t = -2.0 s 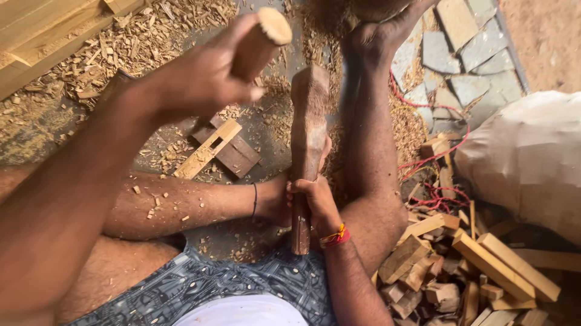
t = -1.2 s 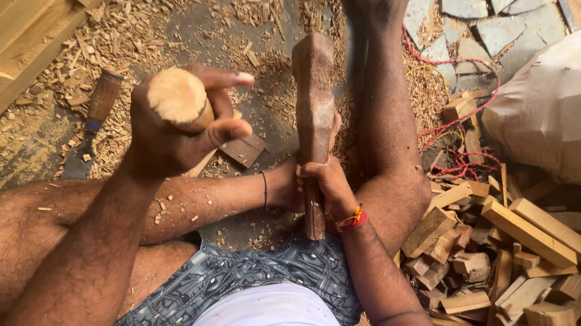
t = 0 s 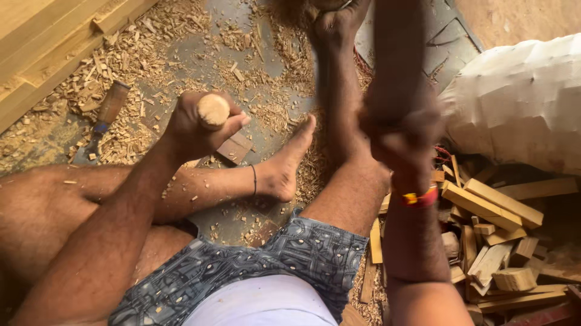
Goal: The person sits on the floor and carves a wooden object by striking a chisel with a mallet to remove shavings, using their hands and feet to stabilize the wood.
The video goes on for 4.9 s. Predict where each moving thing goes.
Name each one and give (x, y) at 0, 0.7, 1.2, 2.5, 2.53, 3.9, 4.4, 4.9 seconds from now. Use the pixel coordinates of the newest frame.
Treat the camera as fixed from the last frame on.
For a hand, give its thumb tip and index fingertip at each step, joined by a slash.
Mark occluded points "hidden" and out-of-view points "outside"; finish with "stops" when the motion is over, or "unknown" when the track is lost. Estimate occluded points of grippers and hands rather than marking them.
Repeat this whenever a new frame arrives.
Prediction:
wooden mallet: (398, 63) (462, 66) (318, 97) (273, 121) (274, 120) (285, 127) (284, 134) (295, 196)
narrow chisel with light wooden handle: (211, 116) (207, 117) (201, 132) (166, 143) (158, 141) (160, 100) stops
wide chisel with blue collar: (101, 127) (101, 127) (101, 127) (101, 127) (101, 127) (117, 103) (195, 54) (259, 145)
left hand: (243, 122)/(235, 120) (243, 130)/(238, 122) (234, 141)/(226, 131) (214, 130)/(201, 120) (209, 130)/(197, 119) (115, 116)/(99, 111) (204, 76)/(211, 67) (276, 178)/(278, 156)
right hand: (368, 114)/(385, 79) (361, 102)/(374, 81) (293, 146)/(289, 146) (267, 147)/(297, 123) (268, 146)/(304, 118) (282, 152)/(280, 155) (281, 158)/(313, 126) (288, 159)/(290, 144)

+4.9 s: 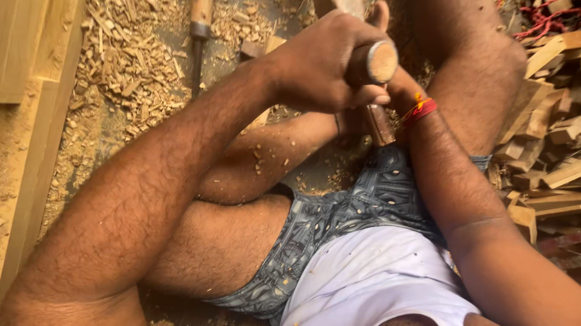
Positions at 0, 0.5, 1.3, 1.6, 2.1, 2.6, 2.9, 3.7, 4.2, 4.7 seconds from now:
wooden mallet: (372, 113) (374, 122) (366, 108) (362, 123) (497, 47) (372, 52) (485, 29) (553, 17) (372, 46) (354, 42)
wide chisel with blue collar: (363, 66) (361, 75) (364, 48) (356, 55) (354, 57) (325, 51) (309, 47) (306, 46) hidden hidden
left hand: (384, 106)/(378, 73) (369, 113)/(367, 80) (371, 79)/(361, 65) (365, 86)/(361, 63) (354, 85)/(343, 74) (342, 69)/(348, 54) (327, 83)/(320, 77) (321, 79)/(314, 73) (328, 75)/(336, 51) (323, 75)/(338, 55)
right hand: (356, 70)/(352, 48) (360, 61)/(353, 51) (350, 62)/(344, 69) (347, 85)/(352, 74) (416, 96)/(437, 80) (431, 103)/(452, 68) (423, 113)/(437, 87) (431, 104)/(482, 65) (419, 97)/(441, 64) (421, 92)/(436, 64)

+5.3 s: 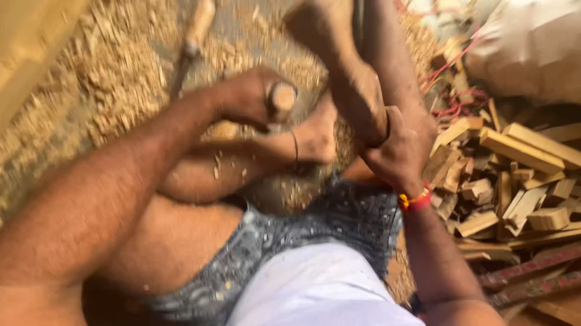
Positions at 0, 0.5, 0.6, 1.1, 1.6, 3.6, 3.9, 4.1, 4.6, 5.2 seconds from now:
wooden mallet: (347, 72) (319, 116) (312, 112) (301, 96) stops
wide chisel with blue collar: (277, 98) (302, 58) (294, 55) (306, 67) (308, 60) (293, 84) (293, 84) (293, 84) hidden hidden
left hand: (287, 120)/(285, 113) (334, 95)/(326, 77) (326, 87)/(317, 73) (327, 96)/(317, 85) (321, 87)/(321, 82) (300, 107)/(300, 101) (304, 100)/(317, 82) (312, 103)/(320, 90) (309, 97)/(312, 89) (313, 110)/(319, 100)
right hand: (362, 141)/(377, 120) (316, 137)/(336, 89) (312, 134)/(327, 93) (325, 89)/(339, 63) (417, 44)/(437, 9) (348, 27)/(343, 5) unknown

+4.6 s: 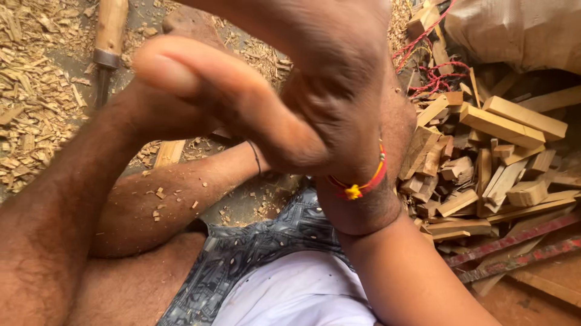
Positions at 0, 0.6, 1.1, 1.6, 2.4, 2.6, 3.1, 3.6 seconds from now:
wide chisel with blue collar: hidden hidden hidden (218, 107) (179, 87) (123, 76) (120, 77) (131, 75)
left hand: (246, 112)/(248, 102) (255, 125)/(262, 110) (242, 128)/(253, 103) (234, 128)/(242, 108) (220, 138)/(231, 58) (200, 90)/(180, 75) (179, 68)/(170, 59) (184, 67)/(175, 70)
right hand: (213, 78)/(204, 27) (85, 82)/(58, 16) (53, 93)/(51, 51) outside (259, 114)/(272, 70) (248, 115)/(252, 57) (248, 115)/(253, 52) (248, 115)/(256, 51)

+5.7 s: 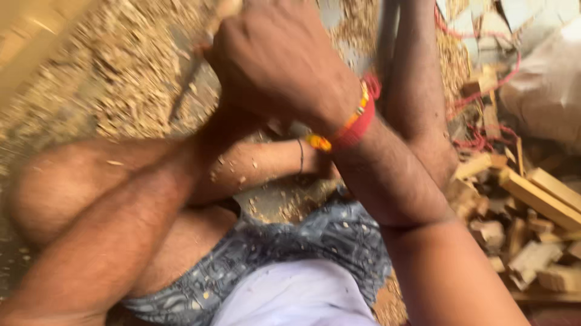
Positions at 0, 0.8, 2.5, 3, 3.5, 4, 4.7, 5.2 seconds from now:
wide chisel with blue collar: hidden hidden hidden (246, 42) (252, 40) (254, 59) (266, 53) hidden
left hand: (308, 95)/(302, 89) (309, 113)/(309, 99) (315, 116)/(313, 92) (305, 67)/(294, 61) (304, 62)/(293, 54) (304, 78)/(290, 73) (296, 67)/(281, 65) (290, 95)/(284, 88)
right hand: (178, 36)/(224, 37) (221, 67)/(249, 70) (206, 50)/(220, 40) (330, 54)/(323, 43) (312, 61)/(311, 44) (308, 40)/(308, 20) (290, 37)/(299, 32) (203, 61)/(223, 59)

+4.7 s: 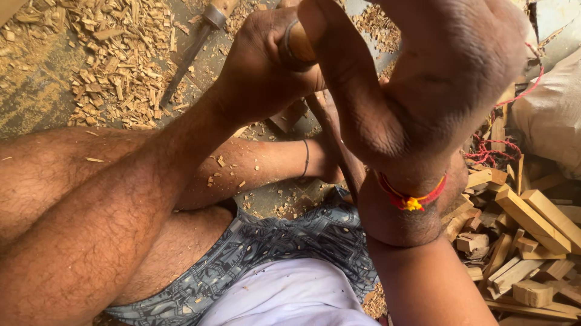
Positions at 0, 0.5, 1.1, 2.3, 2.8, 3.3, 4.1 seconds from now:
narrow chisel with light wooden handle: (209, 25) (209, 25) (209, 25) (209, 25) (209, 25) (209, 25) outside
wide chisel with blue collar: (295, 47) hidden hidden hidden hidden hidden (137, 25)
left hand: (321, 63)/(305, 58) (307, 91)/(301, 83) (311, 105)/(308, 91) (321, 115)/(322, 102) (266, 5)/outside unknown
right hand: (335, 40)/(346, 35) (217, 49)/(242, 48) (233, 81)/(283, 92) (298, 45)/(293, 43) (338, 89)/(347, 70) (330, 87)/(343, 65) (300, 96)/(313, 60)

